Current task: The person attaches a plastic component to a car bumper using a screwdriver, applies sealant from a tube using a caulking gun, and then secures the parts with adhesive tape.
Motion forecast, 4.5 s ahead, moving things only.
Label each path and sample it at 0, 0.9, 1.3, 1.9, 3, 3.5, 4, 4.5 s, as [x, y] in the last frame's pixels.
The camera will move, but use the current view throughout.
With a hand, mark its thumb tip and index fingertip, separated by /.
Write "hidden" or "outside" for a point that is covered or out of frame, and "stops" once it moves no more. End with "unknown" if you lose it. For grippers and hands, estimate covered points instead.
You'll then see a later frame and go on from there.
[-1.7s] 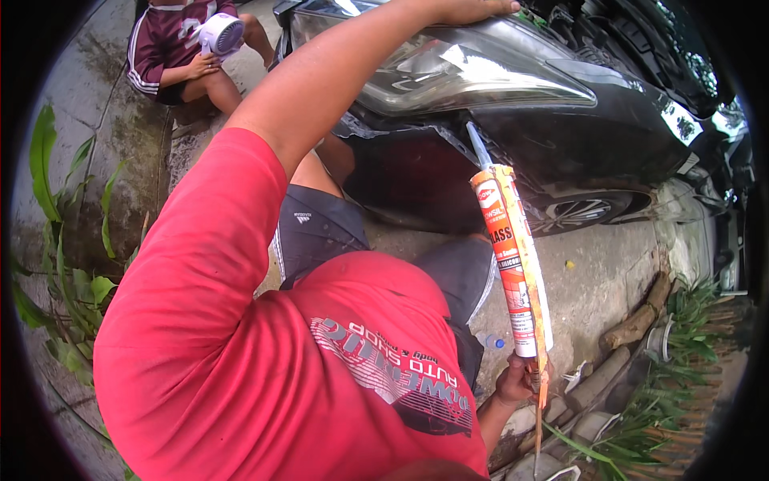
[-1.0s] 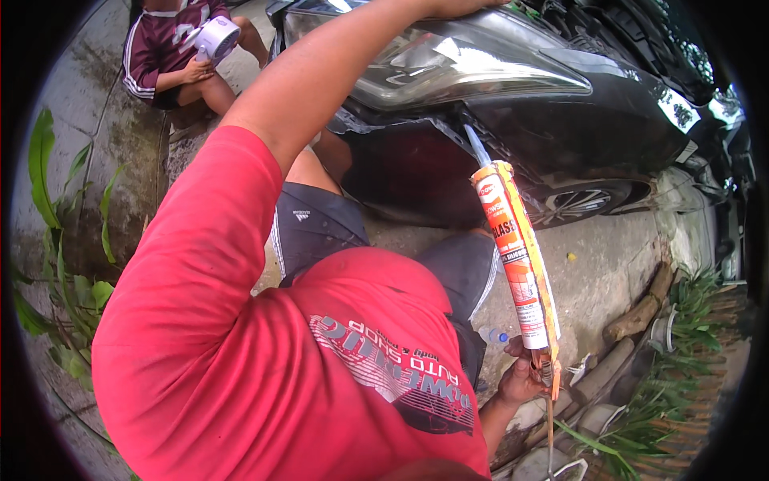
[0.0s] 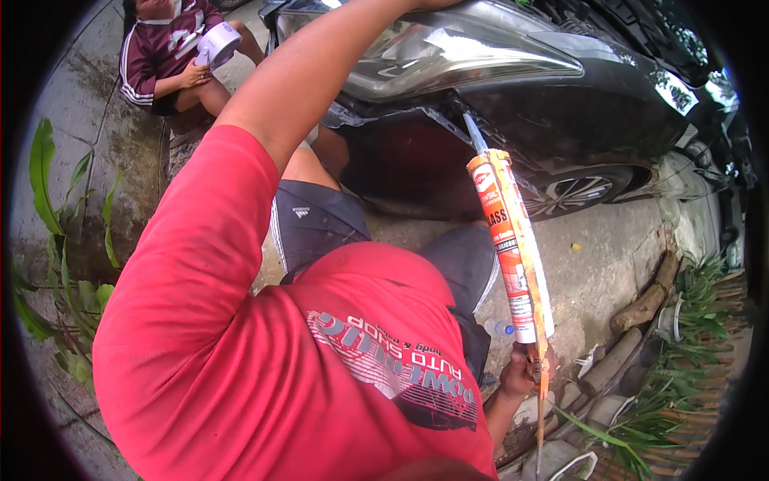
caulking gun with orange sealant tube: [512, 257] [508, 263] [503, 263] [511, 259] [520, 265] [525, 267] [520, 262] [514, 251]
right hand: [514, 347]/[523, 347] [504, 346]/[516, 329] [500, 340]/[503, 329] [510, 335]/[501, 337] [515, 340]/[516, 334] [519, 341]/[509, 342] [517, 338]/[512, 333] [522, 329]/[512, 337]

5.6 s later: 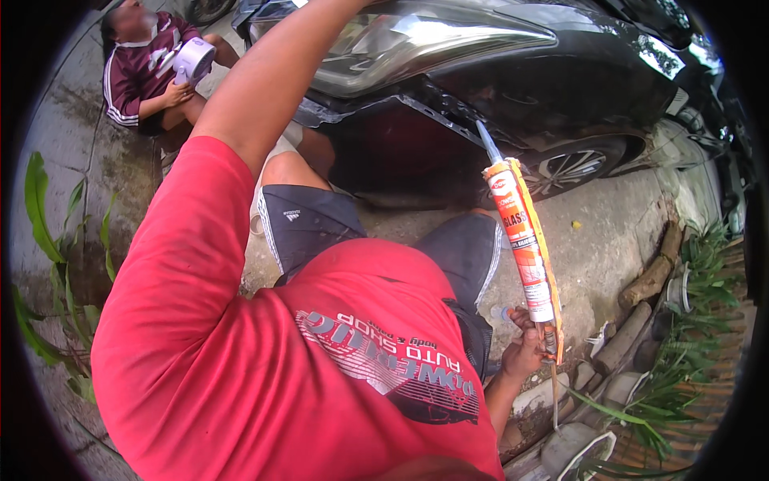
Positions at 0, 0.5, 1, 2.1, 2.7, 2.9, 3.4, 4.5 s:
caulking gun with orange sealant tube: [527, 253] [534, 254] [530, 252] [540, 260] [541, 259] [543, 262] [544, 262] [549, 260]
right hand: [527, 332]/[527, 315] [535, 327]/[524, 333] stops

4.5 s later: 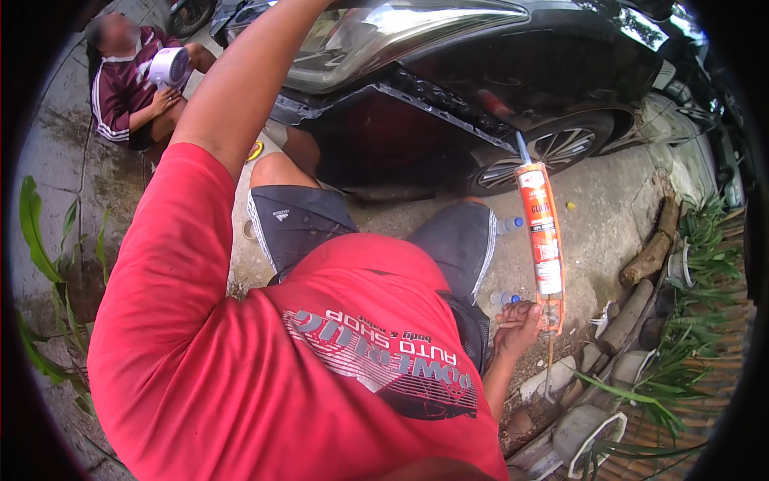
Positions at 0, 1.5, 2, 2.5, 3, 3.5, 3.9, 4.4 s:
caulking gun with orange sealant tube: [544, 240] [573, 196] [536, 108] [414, 126] [372, 103] [332, 99] [325, 96] [340, 92]
black car bumper: [358, 135] [358, 135] [284, 130] [268, 146] stops
left hand: outside outside [371, 144]/[351, 107] [367, 155]/[349, 105] [337, 127]/[344, 116] [328, 131]/[337, 123] [328, 131]/[335, 137] [327, 131]/[335, 132]
right hand: [538, 305]/[522, 314] [596, 298]/[563, 288] [596, 225]/[563, 224] [492, 214]/[502, 201] [434, 174]/[463, 144] [383, 149]/[397, 111] [374, 141]/[393, 117] [392, 127]/[429, 117]

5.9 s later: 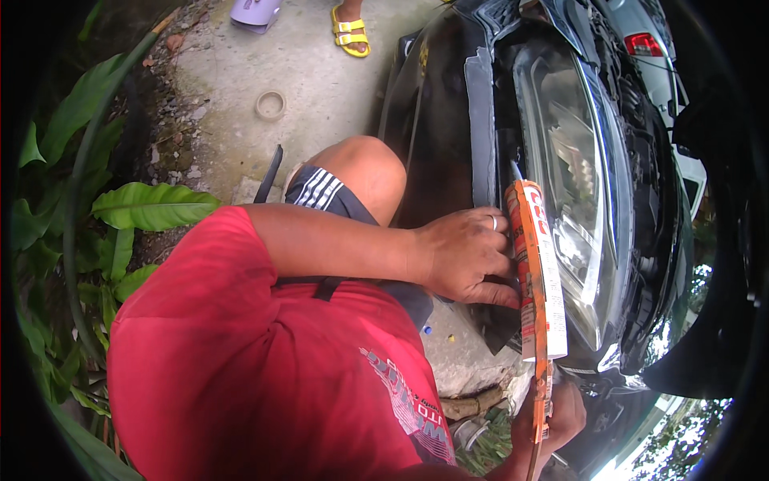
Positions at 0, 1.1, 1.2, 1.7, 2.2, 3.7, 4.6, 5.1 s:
caulking gun with orange sealant tube: [540, 286] [540, 297] [539, 297] [539, 302] [539, 305] [539, 295] [536, 279] [524, 172]
black car bumper: [442, 174] [442, 176] [442, 176] [442, 177] [441, 178] [452, 176] [451, 176] [470, 236]
left hand: [504, 307]/[495, 273] [500, 317]/[497, 278] [499, 316]/[497, 278] [498, 317]/[494, 279] [499, 317]/[493, 281] [500, 303]/[516, 266] [480, 293]/[506, 260] [518, 392]/[553, 381]
right hand: [538, 379]/[546, 394] [536, 394]/[544, 401] [534, 398]/[543, 397] [537, 402]/[543, 413] [536, 404]/[544, 416] [509, 399]/[523, 380] [499, 379]/[499, 348] [490, 325]/[487, 296]

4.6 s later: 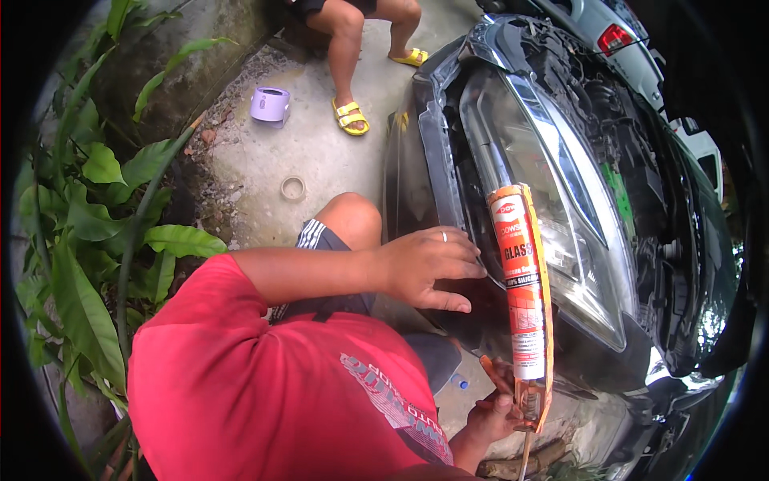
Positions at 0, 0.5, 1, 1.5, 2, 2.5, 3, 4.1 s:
caulking gun with orange sealant tube: [525, 289] [461, 189] [286, 166] [337, 233] [311, 227] [355, 233] [355, 237] [243, 202]
black car bumper: [416, 210] [448, 257] stops
left hand: [462, 309]/[481, 272] [503, 396]/[540, 377] [425, 331]/[428, 299] [365, 254]/[366, 204] [358, 246]/[340, 218] [357, 262]/[346, 236] [338, 261]/[329, 234] [234, 233]/[239, 217]
right hand: [500, 397]/[505, 370] [472, 335]/[469, 310] [379, 253]/[380, 234] [334, 243]/[332, 232] [400, 332]/[393, 272] [426, 323]/[417, 352] [389, 359]/[398, 367] [666, 323]/[674, 310]

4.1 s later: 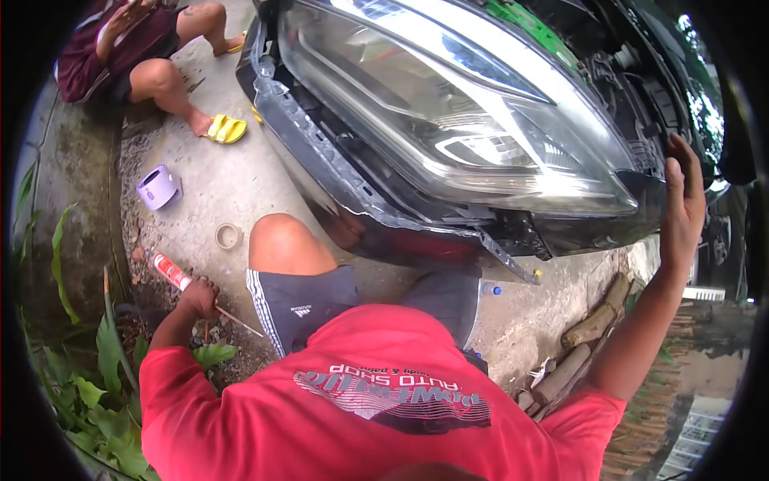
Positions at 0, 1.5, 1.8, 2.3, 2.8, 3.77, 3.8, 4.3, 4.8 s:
caulking gun with orange sealant tube: [196, 293] [238, 327] stops
black car bumper: [367, 234] [367, 234] [367, 234] [367, 234] [367, 234] [367, 234] [367, 234] [367, 220] [392, 225]
left hand: [216, 314]/[209, 297] [291, 265]/[278, 239] [277, 179]/[297, 191] [267, 156]/[308, 180] [271, 159]/[307, 178] [283, 160]/[307, 178] [286, 161]/[307, 179] [299, 167]/[317, 173] [314, 169]/[322, 181]
right hand: [673, 158]/[672, 135] [620, 122]/[623, 129] [613, 119]/[620, 126] [612, 120]/[621, 123] [610, 115]/[620, 117] [613, 116]/[623, 116] [613, 117]/[623, 118] [616, 119]/[626, 116] [618, 125]/[628, 123]

